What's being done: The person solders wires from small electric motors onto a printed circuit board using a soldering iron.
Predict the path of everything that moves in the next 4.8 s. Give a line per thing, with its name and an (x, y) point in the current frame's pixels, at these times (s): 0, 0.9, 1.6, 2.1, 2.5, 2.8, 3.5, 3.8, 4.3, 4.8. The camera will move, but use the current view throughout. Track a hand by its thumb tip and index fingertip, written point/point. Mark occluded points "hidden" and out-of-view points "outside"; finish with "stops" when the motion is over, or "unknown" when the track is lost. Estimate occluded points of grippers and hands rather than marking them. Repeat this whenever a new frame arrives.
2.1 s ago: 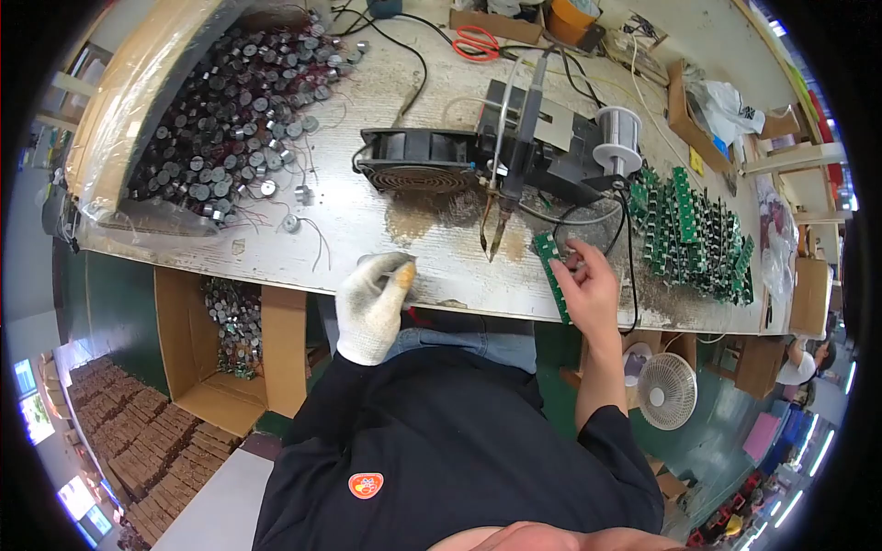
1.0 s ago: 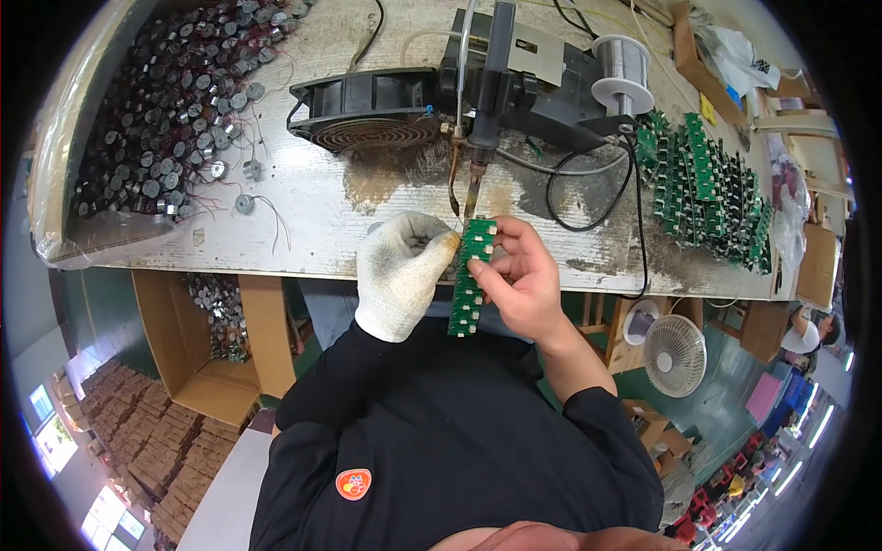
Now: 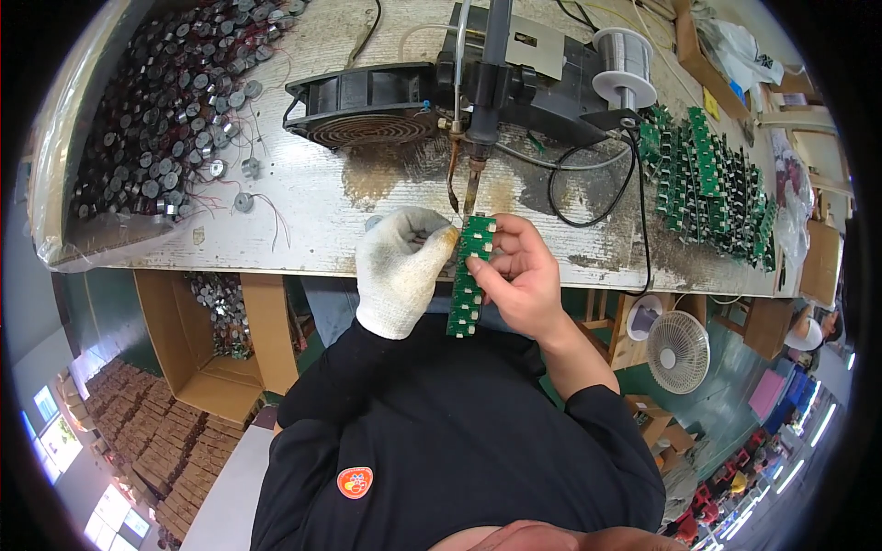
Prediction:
green circuit board strip: (470, 275) (472, 277) (473, 274) (490, 249) (488, 247) (486, 247) (477, 247) (478, 247) (469, 254) (472, 256)
small silver motor with wires: (372, 222) hidden (374, 214) (378, 205) stops
left hand: (448, 232)/(446, 233) (446, 231)/(454, 237) (445, 230)/(452, 235) (245, 235)/(236, 209) (248, 211)/(250, 185) (248, 215)/(245, 200) (313, 221)/(311, 205) (371, 231)/(375, 221) (445, 240)/(446, 246) (452, 233)/(451, 242)
right hand: (475, 265)/(487, 223) (476, 266)/(485, 226) (477, 264)/(486, 224) (492, 246)/(505, 197) (488, 242)/(499, 197) (488, 243)/(498, 198) (480, 259)/(500, 193) (481, 260)/(502, 194) (473, 270)/(495, 200) (474, 272)/(496, 198)

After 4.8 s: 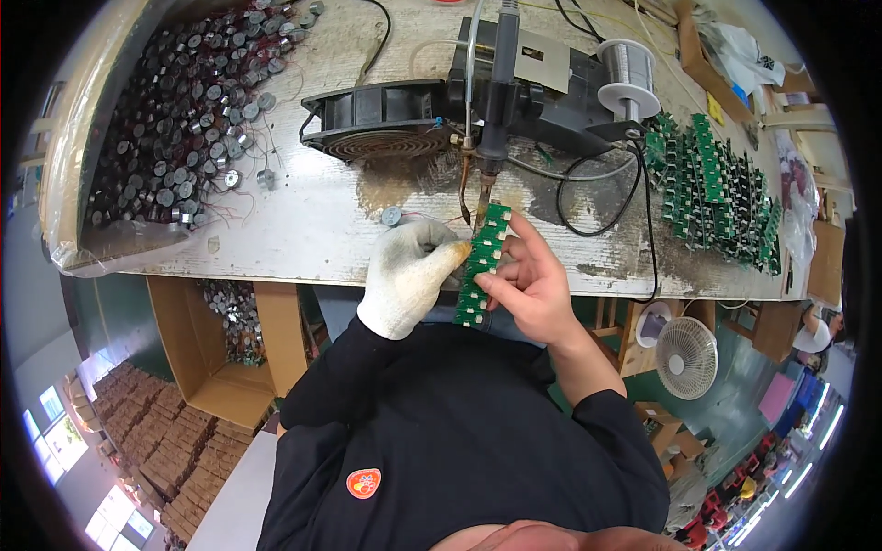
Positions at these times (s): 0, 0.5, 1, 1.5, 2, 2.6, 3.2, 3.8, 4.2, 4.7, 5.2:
green circuit board strip: (482, 266) (484, 268) (482, 272) (482, 270) (474, 271) (501, 240) (495, 243) (484, 246) (482, 258) (484, 254) (486, 251)
small silver motor with wires: (391, 216) (397, 213) (396, 213) (398, 213) (388, 214) (409, 183) stops
small silver motor with wires: (266, 179) (266, 179) (266, 179) (266, 179) (266, 179) (266, 179) (309, 205) (353, 232) (383, 237) (390, 233) (391, 231)
left hand: (463, 244)/(462, 253) (464, 249)/(462, 256) (460, 242)/(460, 251) (461, 239)/(461, 249) (435, 259)/(422, 241) (287, 182)/(259, 176) (276, 200)/(270, 186) (397, 243)/(405, 236) (450, 251)/(452, 244) (458, 248)/(462, 250) (457, 244)/(457, 243)
right hand: (485, 282)/(505, 209) (487, 286)/(508, 214) (485, 289)/(506, 218) (486, 288)/(509, 216) (478, 287)/(498, 216) (495, 256)/(523, 194) (490, 261)/(511, 194) (482, 272)/(511, 197) (481, 289)/(508, 208) (482, 287)/(509, 205) (484, 285)/(514, 202)

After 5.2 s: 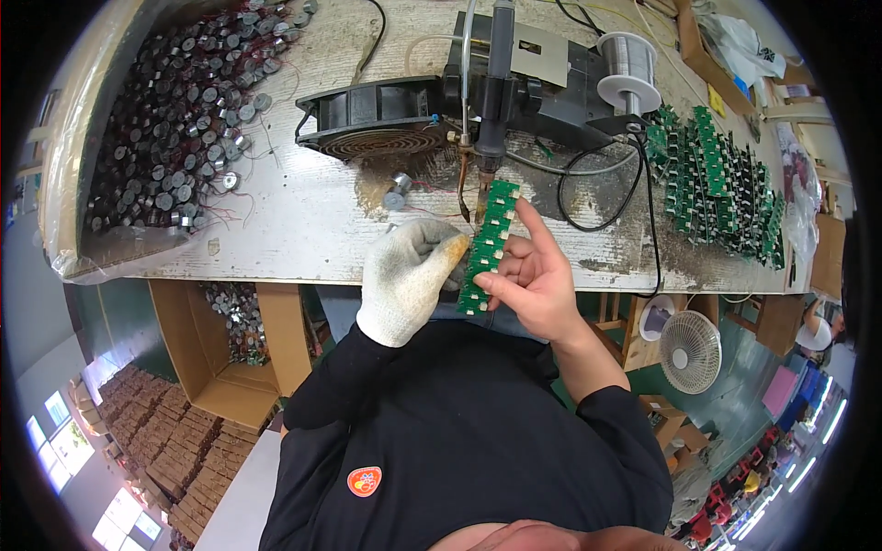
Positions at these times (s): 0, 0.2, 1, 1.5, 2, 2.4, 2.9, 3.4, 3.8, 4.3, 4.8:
green circuit board strip: (488, 248) (489, 246) (489, 248) (486, 248) (487, 254) (482, 248) (497, 228) stops
small silver motor with wires: (391, 229) (394, 227) (393, 227) (391, 224) (395, 223) (393, 216) (391, 206) stops
left hand: (458, 241)/(458, 240) (457, 238)/(458, 241) (459, 245)/(459, 244) (457, 238)/(452, 246) (459, 245)/(453, 250) (421, 261)/(405, 229) (253, 206)/(237, 194) (242, 193)/(228, 177) (252, 166)/(228, 176) (269, 194)/(249, 202) (289, 216)/(279, 215)
right hand: (486, 282)/(515, 198) (487, 283)/(515, 196) (486, 282)/(517, 198) (483, 286)/(512, 201) (485, 289)/(512, 206) (481, 280)/(509, 201) (489, 259)/(519, 189) (490, 256)/(520, 187) unknown

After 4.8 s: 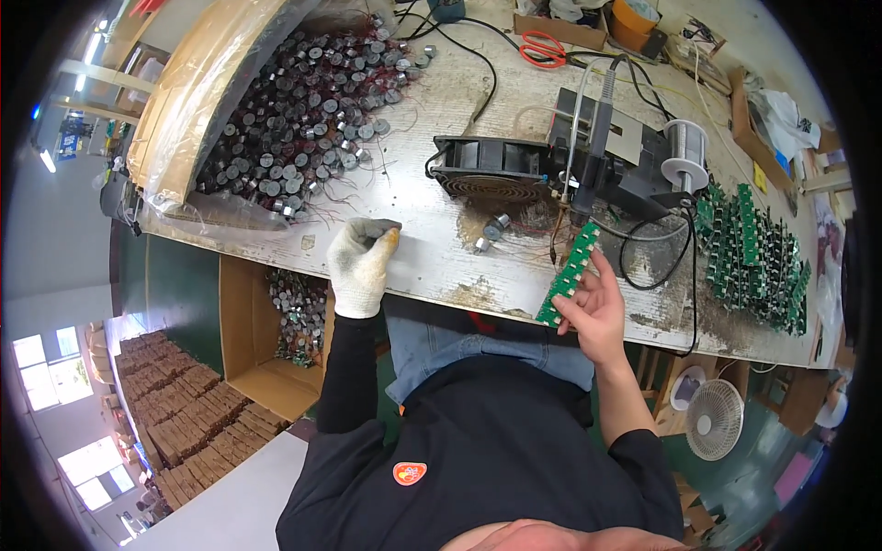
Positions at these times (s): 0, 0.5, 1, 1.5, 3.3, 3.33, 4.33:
left hand: (393, 232)/(384, 229) (423, 249)/(419, 233) (502, 278)/(505, 281) (541, 284)/(537, 291) (537, 278)/(533, 284) (537, 278)/(533, 283) (476, 249)/(465, 228)
right hand: (559, 300)/(587, 246) (557, 304)/(589, 247) (552, 316)/(580, 254) (555, 316)/(573, 263) (553, 322)/(576, 266) (553, 322)/(576, 266) (554, 308)/(576, 259)

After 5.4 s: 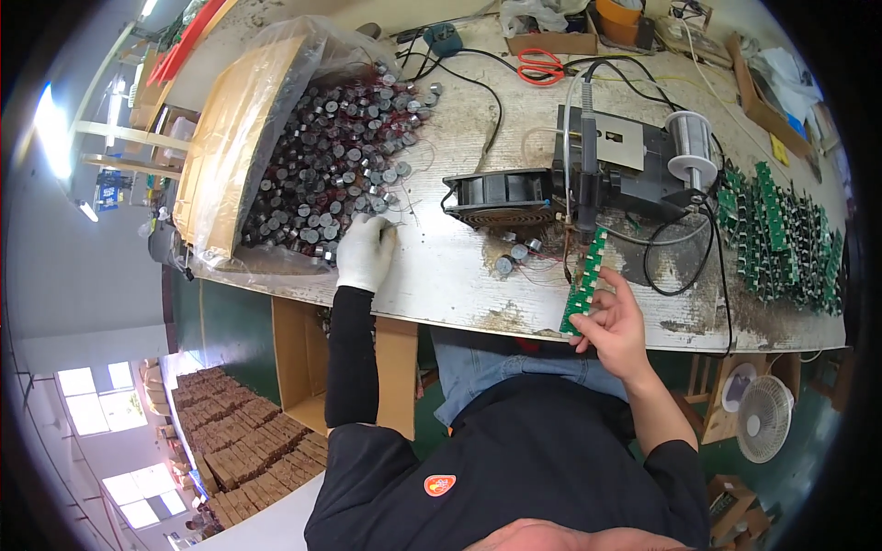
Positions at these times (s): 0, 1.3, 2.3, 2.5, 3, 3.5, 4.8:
small silver motor with wires: hidden (408, 248) (500, 287) (501, 286) (508, 285) hidden hidden
left hand: (393, 232)/(388, 230) (457, 269)/(458, 260) (553, 305)/(555, 299) (553, 303)/(553, 300) (558, 301)/(559, 304) stops

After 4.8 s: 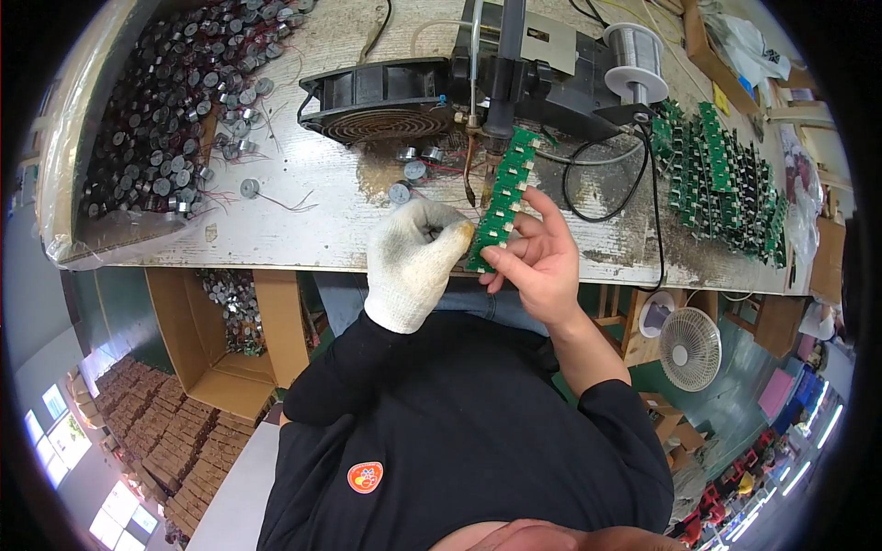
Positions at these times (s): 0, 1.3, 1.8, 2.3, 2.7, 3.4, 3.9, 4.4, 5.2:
green circuit board strip: (503, 201) (510, 188) (508, 189) (504, 184) (504, 182) (512, 175) (508, 180) (510, 180) (518, 175)
small silver motor with wires: (415, 169) (427, 167) (423, 168) (419, 168) (420, 166) (435, 165) (432, 167) (436, 165) hidden
small silver motor with wires: (398, 193) (403, 162) (400, 162) (397, 161) (399, 163) (410, 163) (409, 162) (410, 164) hidden
small silver motor with wires: (249, 187) (247, 189) (291, 210) hidden hidden hidden hidden hidden (390, 188)
left hand: (461, 226)/(460, 229) (299, 219)/(289, 202) (343, 219)/(344, 216) (443, 226)/(441, 229) (453, 223)/(459, 230) (452, 218)/(462, 227) (457, 227)/(460, 235) unknown
right hand: (492, 255)/(517, 187) (499, 234)/(523, 178) (497, 238)/(521, 178) (492, 244)/(514, 178) (494, 242)/(510, 186) (500, 237)/(517, 183) (497, 242)/(513, 188) (498, 242)/(515, 188) (502, 229)/(522, 184)

